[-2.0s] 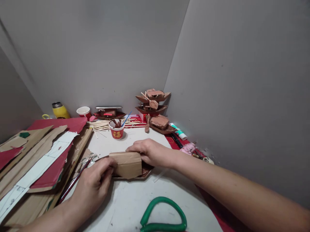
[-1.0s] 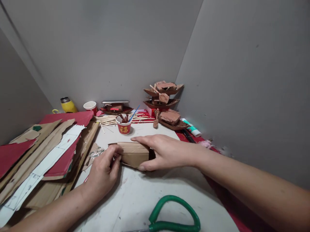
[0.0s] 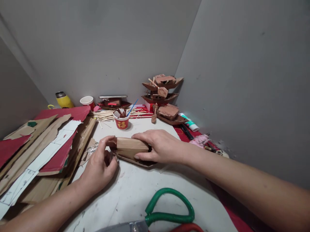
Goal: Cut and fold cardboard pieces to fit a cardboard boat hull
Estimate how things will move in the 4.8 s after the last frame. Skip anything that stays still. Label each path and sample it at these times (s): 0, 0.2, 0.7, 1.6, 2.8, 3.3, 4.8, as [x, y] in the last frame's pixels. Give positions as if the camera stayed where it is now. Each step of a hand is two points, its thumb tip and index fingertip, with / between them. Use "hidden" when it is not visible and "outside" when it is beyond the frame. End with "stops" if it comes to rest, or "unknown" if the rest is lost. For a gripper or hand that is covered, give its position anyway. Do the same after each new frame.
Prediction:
red and brown creased cardboard piece: [133, 149] [132, 150] [137, 161] [138, 164] [151, 146] outside hidden
brown cardboard boat hull: [134, 157] [132, 158] [136, 168] [133, 173] [136, 173] hidden [144, 178]
left hand: [115, 157]/[116, 139] [111, 154]/[113, 137] [117, 165]/[122, 144] [122, 179]/[126, 158] [121, 181]/[122, 142] unknown
right hand: [137, 157]/[132, 142] [136, 159]/[134, 146] [139, 167]/[142, 157] [140, 171]/[139, 158] [156, 163]/[148, 124] unknown

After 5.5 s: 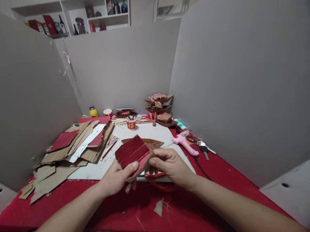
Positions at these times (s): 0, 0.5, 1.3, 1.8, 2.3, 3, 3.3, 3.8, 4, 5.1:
red and brown creased cardboard piece: [135, 157] [135, 160] [138, 165] [141, 155] [145, 168] [150, 158] [150, 153] [148, 157] [146, 163] [132, 154]
left hand: [138, 161]/[135, 184] [135, 158]/[139, 157] [134, 163]/[140, 149] [136, 158]/[140, 158] [139, 161]/[145, 160] [128, 152]/[126, 162] [134, 158]/[132, 151] [129, 152]/[129, 143] [132, 150]/[135, 147] [132, 151]/[137, 169]
right hand: [147, 161]/[146, 168] [144, 158]/[145, 165] [145, 163]/[143, 167] [155, 151]/[151, 161] [146, 157]/[140, 155] [149, 150]/[145, 155] [152, 145]/[145, 147] [155, 143]/[148, 152] [153, 148]/[146, 158] [143, 155]/[140, 156]

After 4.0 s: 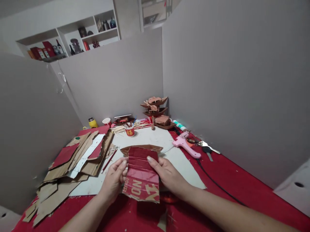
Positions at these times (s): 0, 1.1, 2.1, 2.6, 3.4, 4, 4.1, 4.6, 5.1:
red and brown creased cardboard piece: [142, 174] [127, 166] [107, 155] [98, 150] [102, 156] [103, 157] [101, 158] [98, 161] [102, 163]
scissors with green and orange handles: [162, 197] hidden [143, 190] [149, 173] [141, 164] [145, 167] [146, 168] [146, 170] [147, 171]
left hand: [127, 161]/[131, 158] [126, 163]/[134, 181] [107, 155]/[108, 150] [100, 152]/[102, 149] [101, 155]/[103, 150] [104, 157]/[103, 150] [104, 157]/[103, 150] [102, 156]/[101, 150] [105, 158]/[104, 151]
right hand: [146, 157]/[142, 168] [136, 166]/[135, 166] [167, 191]/[160, 186] [158, 189]/[157, 185] [144, 175]/[146, 169] [144, 176]/[156, 172] [144, 177]/[158, 173] [145, 180]/[157, 176] [145, 181]/[158, 177]

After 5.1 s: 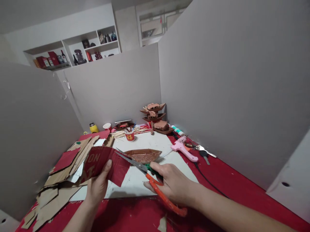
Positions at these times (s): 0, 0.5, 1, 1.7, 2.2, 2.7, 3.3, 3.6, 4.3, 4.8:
red and brown creased cardboard piece: [105, 166] [93, 174] [143, 181] [146, 171] [150, 169] [145, 174] [146, 185] [152, 171] [138, 158] [135, 158]
scissors with green and orange handles: [148, 172] [152, 179] [156, 157] [162, 151] [168, 150] [159, 155] [162, 150] [173, 145] [165, 154] [167, 150]
left hand: [108, 161]/[106, 155] [99, 169]/[99, 162] [139, 179]/[142, 175] outside outside unknown
right hand: [146, 183]/[158, 179] [149, 189]/[162, 185] [147, 173]/[146, 167] [152, 167]/[150, 161] [156, 162]/[155, 158] [149, 170]/[147, 162] [152, 161]/[155, 159] [159, 153]/[163, 151] [154, 160]/[156, 164] [157, 156]/[156, 163]

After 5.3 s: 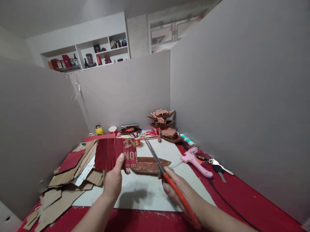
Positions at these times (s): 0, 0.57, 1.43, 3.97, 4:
red and brown creased cardboard piece: [116, 154] [126, 158] [130, 162] hidden hidden
left hand: [123, 154]/[126, 162] [133, 158]/[131, 177] [137, 161]/[139, 180] unknown
right hand: [160, 184]/[160, 181] [158, 185]/[164, 186] [162, 184]/[161, 183] [161, 194]/[165, 187] [161, 194]/[164, 186]

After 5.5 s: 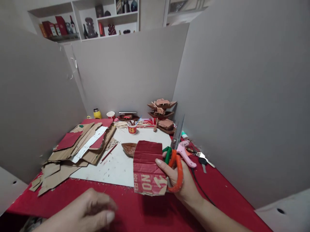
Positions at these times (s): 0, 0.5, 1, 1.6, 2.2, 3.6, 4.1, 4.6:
red and brown creased cardboard piece: [150, 168] [147, 188] [126, 175] [117, 173] [113, 175] [132, 193] [138, 183] [144, 173]
scissors with green and orange handles: [173, 151] [169, 155] [160, 162] [151, 171] [150, 177] [149, 169] [156, 163] [164, 156]
left hand: [112, 213]/[116, 210] [143, 179]/[143, 188] [130, 154]/[132, 155] [118, 152]/[120, 152] [119, 156]/[121, 157] [132, 163]/[128, 177] [129, 162]/[130, 161] [130, 161]/[129, 157]
right hand: [158, 159]/[162, 156] [154, 163]/[159, 161] [152, 169]/[156, 168] [150, 187]/[153, 176] [148, 191]/[158, 185] [142, 182]/[145, 177] unknown

